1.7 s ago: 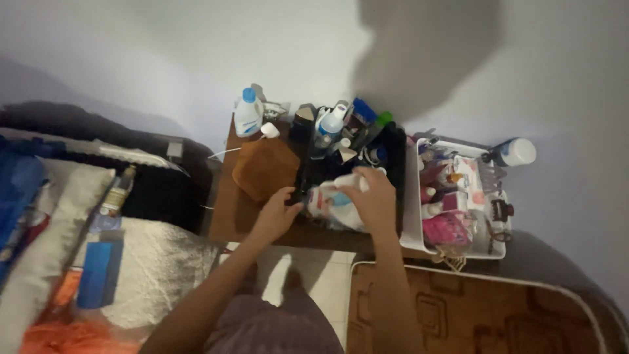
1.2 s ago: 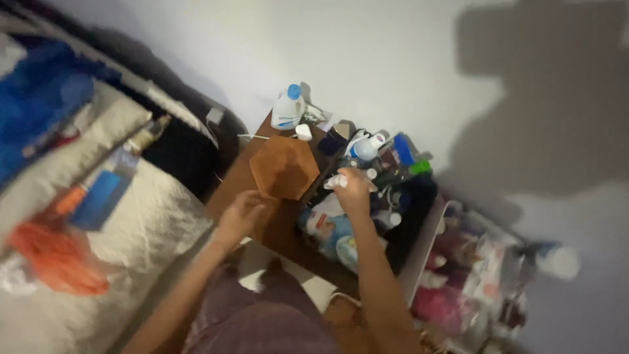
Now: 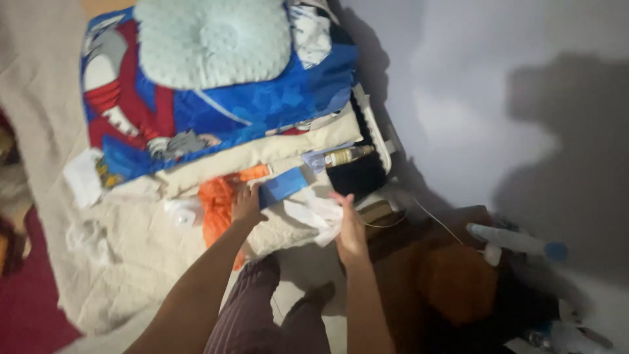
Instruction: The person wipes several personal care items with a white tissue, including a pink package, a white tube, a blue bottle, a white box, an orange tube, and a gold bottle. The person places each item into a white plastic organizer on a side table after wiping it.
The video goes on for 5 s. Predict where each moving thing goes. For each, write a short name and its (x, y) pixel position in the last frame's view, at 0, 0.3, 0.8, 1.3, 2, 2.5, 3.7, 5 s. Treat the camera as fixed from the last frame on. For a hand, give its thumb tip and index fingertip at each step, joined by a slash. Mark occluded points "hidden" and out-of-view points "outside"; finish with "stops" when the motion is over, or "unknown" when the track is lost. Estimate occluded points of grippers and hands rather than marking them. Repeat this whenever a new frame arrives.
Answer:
white tissue: (316, 216) (325, 203) (409, 220) (516, 285) outside outside hidden outside
blue box: (282, 187) (284, 191) (340, 235) (425, 295) (533, 295) outside (542, 334) outside
left hand: (266, 219)/(257, 185) (272, 218)/(262, 198) (328, 268)/(324, 220) (393, 342)/(387, 287) outside/(505, 312) outside (472, 342)/(475, 335) (498, 346)/(502, 328)
right hand: (352, 197)/(329, 193) (364, 196)/(338, 186) (365, 240)/(375, 223) (554, 302)/(535, 266) outside outside outside/(595, 351) outside

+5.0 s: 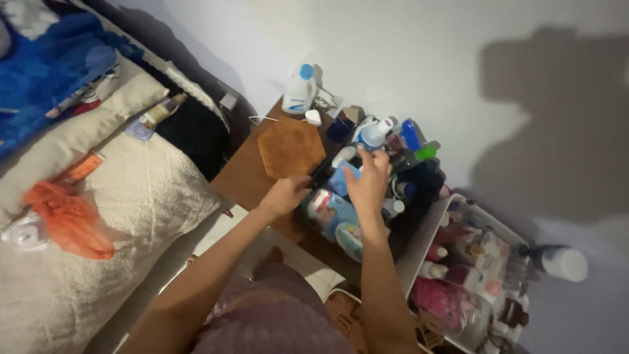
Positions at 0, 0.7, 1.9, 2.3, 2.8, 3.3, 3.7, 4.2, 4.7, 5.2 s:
white tissue: (360, 170) (114, 204) (42, 179) (37, 172) (124, 216) (160, 249) (162, 258) (137, 231) (173, 211) (279, 240)
blue box: (343, 179) (326, 223) stops
orange sunscreen tube: (84, 168) (84, 168) (40, 146) (41, 142) (97, 177) (123, 231) (108, 223) (149, 222) (199, 204) (264, 264)
left hand: (308, 192)/(309, 179) (101, 217)/(96, 204) (7, 180)/outside (36, 192)/(43, 165) (79, 231)/(95, 205) (87, 264)/(96, 229) (71, 254)/(86, 222) (122, 224)/(147, 231) (144, 222)/(170, 204) (239, 300)/(237, 247)
right hand: (346, 169)/(360, 149) (97, 181)/(99, 188) (33, 153)/(45, 152) (65, 149)/(71, 114) (142, 215)/(148, 196) (191, 233)/(194, 220) (204, 238)/(207, 228) (184, 221)/(168, 179) (211, 210)/(217, 187) (335, 232)/(328, 211)

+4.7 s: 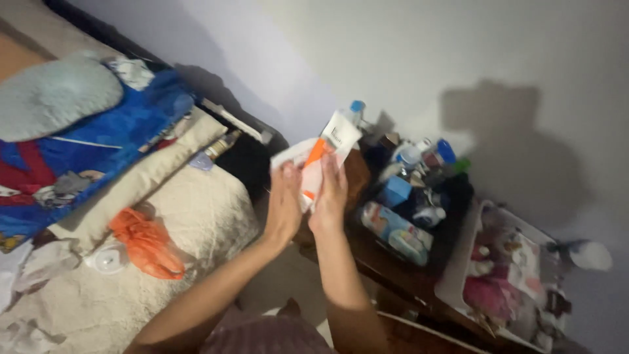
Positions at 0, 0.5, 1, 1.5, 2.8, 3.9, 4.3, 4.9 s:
white tissue: (300, 165) (394, 167) (423, 141) (514, 158) (454, 159) (231, 205) (97, 274) (32, 224)
orange sunscreen tube: (322, 154) (389, 177) (396, 174) (412, 157) (433, 173) (394, 197) stops
left hand: (288, 168)/(295, 163) (380, 204)/(367, 171) (395, 180)/(384, 168) (400, 167)/(392, 148) (405, 180)/(406, 167) (229, 205)/(215, 193) (64, 277)/(63, 277) (15, 210)/(28, 220)
right hand: (330, 160)/(326, 148) (445, 143)/(429, 138) (455, 139)/(430, 131) (528, 151)/(541, 146) (447, 160)/(454, 153) (235, 191)/(224, 189) (100, 250)/(106, 253) (117, 180)/(119, 186)

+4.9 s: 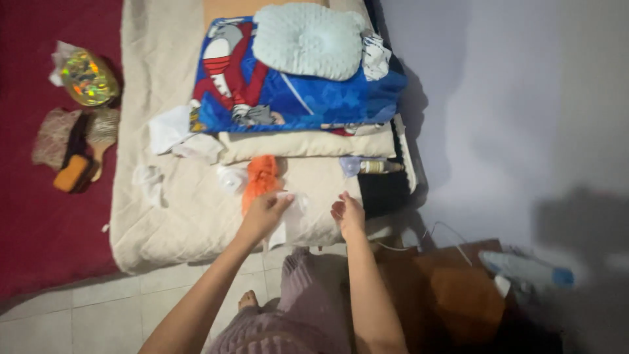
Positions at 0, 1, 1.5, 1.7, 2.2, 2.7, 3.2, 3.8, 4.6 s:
white tissue: (289, 216) (336, 168) (306, 202) (287, 232) (283, 296) outside outside outside outside
clear bottle with gold cap and label: (374, 167) (380, 163) (350, 197) (294, 223) (252, 271) outside outside outside hidden
left hand: (290, 198)/(287, 207) (331, 161)/(323, 172) (300, 186)/(300, 179) (273, 245)/(275, 185) (262, 277)/(253, 253) outside outside outside outside
right hand: (345, 193)/(341, 197) (371, 180)/(376, 165) (328, 231)/(352, 187) (274, 265)/(308, 221) (280, 325)/(294, 303) outside outside outside outside

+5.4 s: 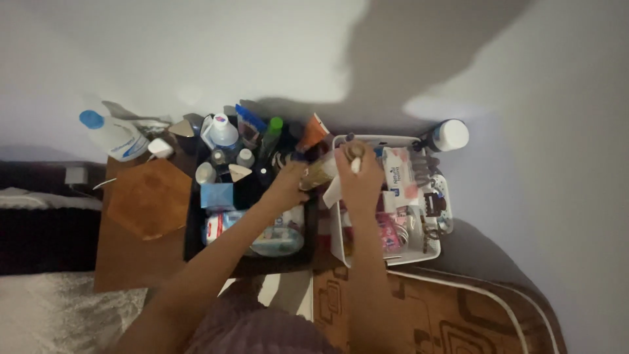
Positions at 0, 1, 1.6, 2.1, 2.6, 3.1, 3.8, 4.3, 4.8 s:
white tissue: (336, 187) (312, 191) (324, 186) (325, 186) (322, 179) (319, 188) (322, 183) (318, 177) (146, 297)
clear bottle with gold cap and label: (326, 169) (308, 181) (318, 176) (315, 174) (314, 169) (312, 174) (313, 176) (285, 189) (285, 189)
left hand: (306, 197)/(308, 166) (285, 191)/(291, 178) (289, 185)/(293, 174) (300, 204)/(300, 201) (304, 199)/(301, 200) (310, 198)/(311, 194) (308, 202)/(308, 200) (299, 195)/(301, 188) (126, 300)/(131, 289)
right hand: (339, 152)/(351, 145) (310, 176)/(317, 170) (325, 169)/(336, 159) (329, 169)/(338, 159) (320, 166)/(330, 155) (322, 159)/(330, 153) (318, 175)/(316, 158) (316, 166)/(321, 149) (169, 299)/(161, 279)

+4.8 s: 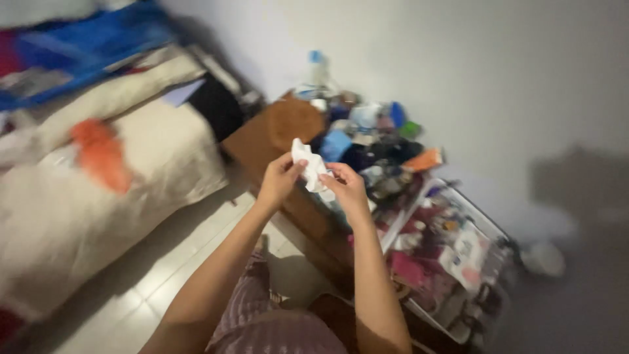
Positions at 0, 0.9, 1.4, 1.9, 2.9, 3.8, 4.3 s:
white tissue: (312, 169) outside outside outside outside outside outside
left hand: (304, 163)/(306, 162) outside outside outside outside outside outside
right hand: (323, 177)/(324, 167) outside outside outside outside outside outside

